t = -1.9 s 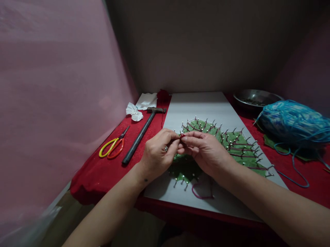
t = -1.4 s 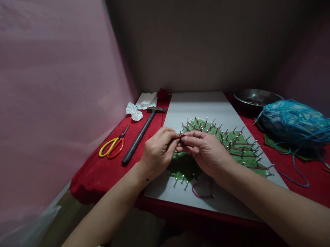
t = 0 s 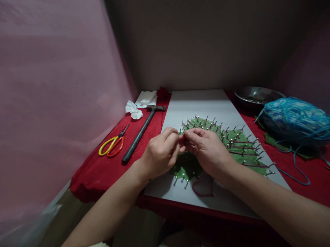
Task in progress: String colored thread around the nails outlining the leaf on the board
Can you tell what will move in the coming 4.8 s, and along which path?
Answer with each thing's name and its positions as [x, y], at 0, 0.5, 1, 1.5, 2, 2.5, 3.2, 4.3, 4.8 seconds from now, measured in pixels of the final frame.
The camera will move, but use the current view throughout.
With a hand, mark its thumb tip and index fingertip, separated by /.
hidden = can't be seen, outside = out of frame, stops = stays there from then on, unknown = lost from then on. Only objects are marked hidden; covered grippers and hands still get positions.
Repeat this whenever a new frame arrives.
red thread: [182, 139] [181, 140] [179, 139] [180, 137] [184, 140] [184, 139] [178, 137] [180, 143] [174, 140]
left hand: [177, 142]/[182, 143] [176, 140]/[180, 144] [176, 140]/[179, 143] [177, 140]/[179, 140] [178, 143]/[180, 147] [180, 140]/[178, 144] [181, 137]/[176, 141] [180, 138]/[176, 138] [175, 134]/[173, 138]
right hand: [182, 131]/[186, 138] [181, 131]/[186, 138] [178, 135]/[182, 137] [179, 136]/[182, 138] [185, 129]/[189, 131] [182, 130]/[186, 133] [179, 133]/[176, 138] [177, 138]/[177, 144] [175, 140]/[176, 145]

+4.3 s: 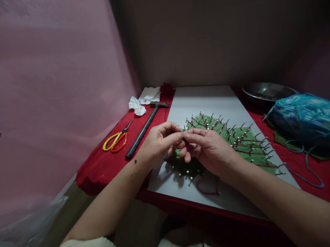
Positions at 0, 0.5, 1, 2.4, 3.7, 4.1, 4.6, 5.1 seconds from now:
red thread: [185, 139] [179, 137] [179, 137] [184, 127] [188, 132] [171, 121] [157, 123] [162, 120]
left hand: [185, 134]/[181, 135] [180, 130]/[178, 134] [178, 129]/[176, 132] [186, 134]/[180, 140] [182, 144]/[181, 149] [166, 133]/[168, 135] [151, 127]/[155, 126] [163, 123]/[162, 124]
right hand: [182, 135]/[182, 141] [180, 136]/[181, 141] [180, 140]/[184, 144] [184, 134]/[184, 130] [184, 137]/[188, 138] [173, 120]/[177, 122] [159, 121]/[164, 123] [163, 123]/[167, 124]

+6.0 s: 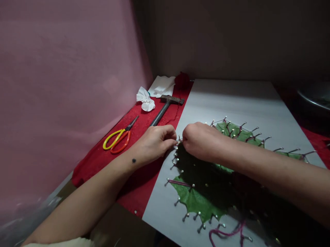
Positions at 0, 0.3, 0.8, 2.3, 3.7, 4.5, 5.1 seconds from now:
red thread: [179, 141] [176, 144] [167, 150] [164, 157] [163, 159] [165, 162] [168, 166]
left hand: [175, 142]/[175, 143] [173, 143]/[171, 145] [157, 152]/[159, 156] [141, 172]/[142, 177] [140, 174]/[140, 179] [144, 183]/[139, 191] [158, 179]/[156, 185]
right hand: [183, 143]/[183, 144] [185, 141]/[183, 143] [186, 147]/[178, 149] [183, 143]/[175, 145] [188, 151]/[192, 158] [195, 150]/[192, 156] [186, 155]/[171, 160]

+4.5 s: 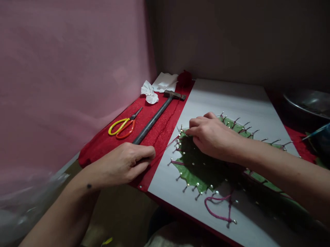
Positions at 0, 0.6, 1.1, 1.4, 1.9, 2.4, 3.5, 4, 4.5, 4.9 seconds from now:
red thread: [169, 145] [173, 146] [176, 145] [178, 129] [167, 141] [169, 143] [168, 143] [169, 149] [174, 147] [175, 141]
left hand: [150, 161]/[146, 166] [166, 152]/[163, 158] [169, 146]/[167, 150] [170, 129]/[169, 131] [149, 146]/[152, 149] [148, 151]/[152, 155] [149, 152]/[150, 156] [148, 157]/[150, 164] [164, 154]/[165, 162] [172, 147]/[171, 153]
right hand: [196, 136]/[192, 143] [188, 140]/[174, 145] [183, 145]/[181, 151] [186, 134]/[185, 138] [188, 131]/[187, 137] [186, 139]/[183, 143] [183, 146]/[186, 147] [193, 142]/[179, 146] [192, 141]/[175, 148] [190, 138]/[175, 148]

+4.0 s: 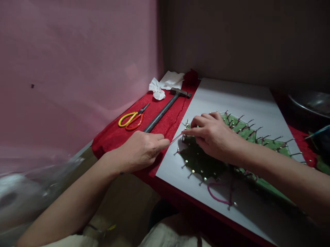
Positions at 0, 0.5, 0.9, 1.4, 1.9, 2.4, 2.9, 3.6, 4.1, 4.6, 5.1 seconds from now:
red thread: [175, 139] [181, 138] [182, 132] [178, 138] [180, 132] [182, 129] [181, 129] [175, 136] [173, 137] [178, 137] [190, 134]
left hand: [156, 145]/[158, 152] [171, 141]/[172, 149] [179, 136]/[178, 141] [170, 137]/[170, 143] [179, 128]/[174, 133] [178, 125]/[178, 129] [175, 126]/[176, 131] [165, 138]/[162, 143] [165, 140]/[163, 145] [169, 140]/[173, 144] [182, 137]/[186, 140]
right hand: [198, 133]/[185, 137] [197, 133]/[181, 140] [196, 130]/[181, 139] [195, 130]/[181, 139] [196, 131]/[183, 139] [190, 133]/[186, 138] [190, 130]/[189, 135] [195, 136]/[190, 142] [191, 140]/[191, 144] [197, 142]/[179, 139] [199, 138]/[188, 142]

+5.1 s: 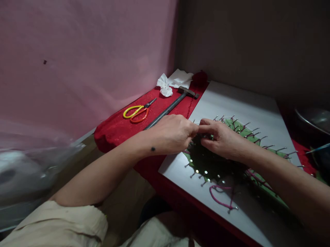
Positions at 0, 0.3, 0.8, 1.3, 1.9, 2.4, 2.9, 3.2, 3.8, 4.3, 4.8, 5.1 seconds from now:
red thread: [196, 134] [201, 138] [208, 137] [193, 129] [189, 132] [179, 137] [180, 137] [180, 136] [180, 137] [179, 139] [194, 142] [195, 136]
left hand: [189, 136]/[192, 139] [185, 145]/[188, 147] [201, 140]/[204, 145] [186, 126]/[188, 131] [182, 132]/[183, 136] [169, 135]/[168, 139] [170, 136]/[168, 141] [170, 136]/[169, 140] [170, 137]/[168, 140] [169, 140]/[166, 145] [178, 145]/[180, 152] [194, 135]/[194, 141]
right hand: [205, 139]/[193, 142] [205, 141]/[196, 142] [203, 142]/[203, 149] [195, 137]/[192, 141] [198, 135]/[196, 139] [198, 134]/[194, 138] [202, 143]/[193, 148] [201, 143]/[194, 147] [202, 143]/[198, 149] [206, 143]/[194, 147] [203, 146]/[197, 151] [203, 146]/[194, 149]

